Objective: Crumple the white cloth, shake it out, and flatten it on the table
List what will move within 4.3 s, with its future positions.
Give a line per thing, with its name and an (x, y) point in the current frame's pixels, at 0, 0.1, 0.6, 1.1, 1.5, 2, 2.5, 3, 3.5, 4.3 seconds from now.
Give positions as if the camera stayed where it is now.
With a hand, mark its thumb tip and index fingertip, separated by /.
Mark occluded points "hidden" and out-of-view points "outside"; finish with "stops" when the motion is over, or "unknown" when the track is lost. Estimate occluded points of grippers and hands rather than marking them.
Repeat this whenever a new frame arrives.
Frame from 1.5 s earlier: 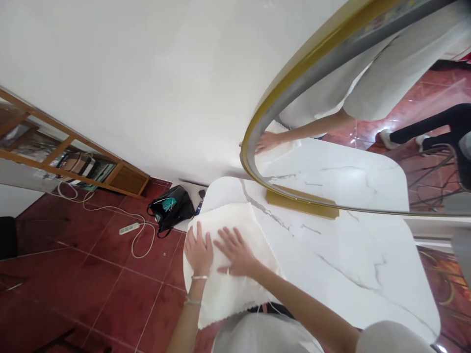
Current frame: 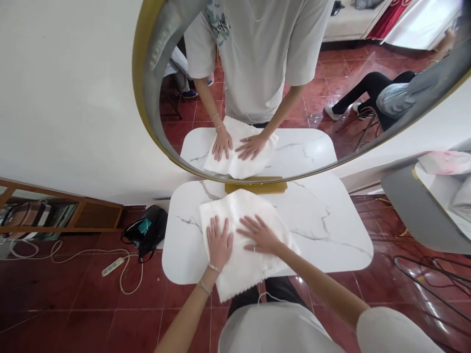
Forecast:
white cloth: (243, 243) (248, 231) (264, 254) (280, 240) (299, 230) (333, 243) (340, 240) (337, 253) (314, 234) (345, 115)
left hand: (230, 233)/(227, 219) (236, 220)/(232, 207) (250, 250)/(250, 234) (264, 227)/(267, 213) (283, 218)/(283, 204) (322, 234)/(322, 217) (313, 207)/(314, 204) (307, 215)/(309, 214) (313, 190)/(317, 189) outside/(428, 24)
right hand: (245, 248)/(236, 231) (249, 232)/(242, 216) (266, 260)/(260, 244) (280, 238)/(273, 223) (297, 226)/(292, 212) (332, 244)/(333, 229) (340, 214)/(338, 199) (351, 221)/(349, 219) (378, 210)/(366, 206) (411, 111)/(410, 96)

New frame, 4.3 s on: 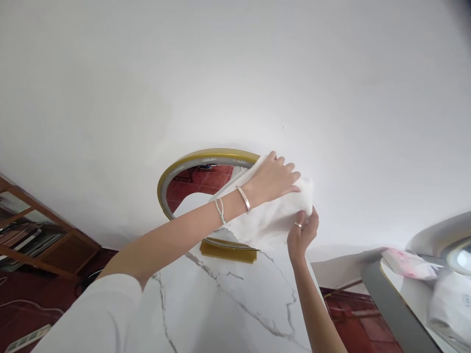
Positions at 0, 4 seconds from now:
white cloth: (269, 208) (224, 228)
left hand: (300, 190)/(289, 179) (209, 246)/(213, 247)

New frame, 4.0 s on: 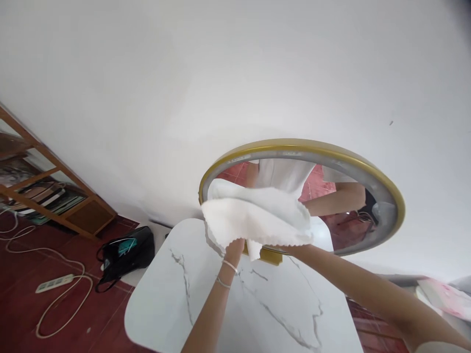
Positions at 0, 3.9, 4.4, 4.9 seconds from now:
white cloth: (254, 224) (287, 237) (413, 205) (291, 266)
left hand: (238, 241)/(241, 242) (291, 251)/(286, 238) (446, 216)/(420, 212) (309, 272)/(310, 280)

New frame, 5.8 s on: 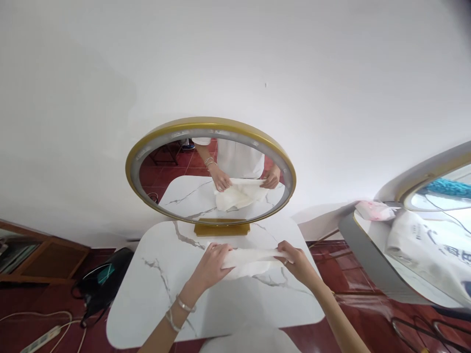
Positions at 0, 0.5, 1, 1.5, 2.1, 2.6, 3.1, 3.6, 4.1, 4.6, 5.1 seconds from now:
white cloth: (249, 261) (239, 272) (234, 275) (249, 273) (275, 278) (270, 276) (269, 256) (276, 252) (280, 283) (281, 250) (287, 282)
left hand: (233, 264)/(234, 256) (216, 279)/(215, 284) (197, 283)/(197, 289) (187, 280)/(187, 282) (233, 234)/(234, 225) (255, 242)/(254, 228) (256, 227)/(250, 219) (273, 226)/(271, 224) (277, 269)/(278, 249) (274, 232)/(278, 220) (292, 309)/(295, 283)
right hand: (279, 256)/(279, 255) (279, 281)/(275, 279) (280, 276)/(278, 279) (331, 287)/(324, 286) (316, 230)/(318, 223) (271, 248)/(273, 236) (260, 231)/(258, 222) (275, 219)/(276, 213) (286, 268)/(288, 250) (283, 231)/(284, 220) (296, 285)/(299, 265)

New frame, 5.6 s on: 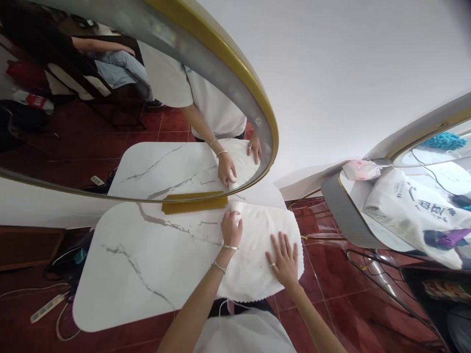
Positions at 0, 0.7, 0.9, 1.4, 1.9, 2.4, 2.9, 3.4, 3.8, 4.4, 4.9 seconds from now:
white cloth: (259, 250) (235, 245) (216, 247) (169, 248) (153, 232) (127, 273) (143, 284) (162, 242) (172, 279) (191, 239) (204, 280)
left hand: (239, 218)/(240, 214) (223, 226)/(217, 212) (204, 228)/(197, 214) (161, 232)/(151, 219) (140, 215)/(135, 204) (107, 263)/(96, 255) (128, 280)/(113, 269) (152, 235)/(142, 223) (159, 293)/(152, 274) (183, 234)/(177, 220) (192, 288)/(186, 270)
right hand: (270, 252)/(274, 236) (237, 221)/(242, 205) (219, 223)/(222, 207) (170, 232)/(161, 218) (146, 216)/(147, 204) (115, 273)/(108, 257) (141, 311)/(130, 287) (162, 246)/(156, 236) (170, 313)/(161, 290) (189, 240)/(188, 225) (205, 300)/(197, 281)

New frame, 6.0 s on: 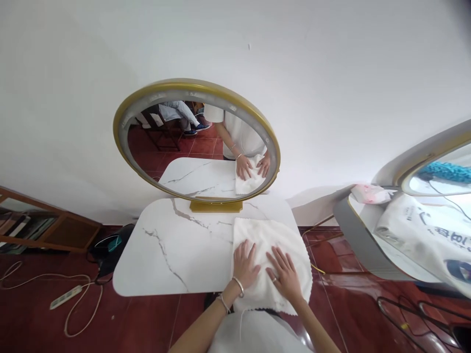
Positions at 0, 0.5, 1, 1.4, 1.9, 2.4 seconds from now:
white cloth: (269, 263) (270, 264) (265, 272) (260, 263) (249, 228) (240, 159)
left hand: (256, 261)/(254, 242) (251, 226)/(252, 219) (254, 233)/(257, 240) (247, 226)/(252, 241) (200, 188)/(209, 199) (193, 78)/(197, 86)
right hand: (269, 269)/(267, 253) (273, 271)/(271, 255) (270, 242)/(270, 233) (260, 253)/(267, 249) (295, 245)/(300, 250) (327, 147)/(328, 146)

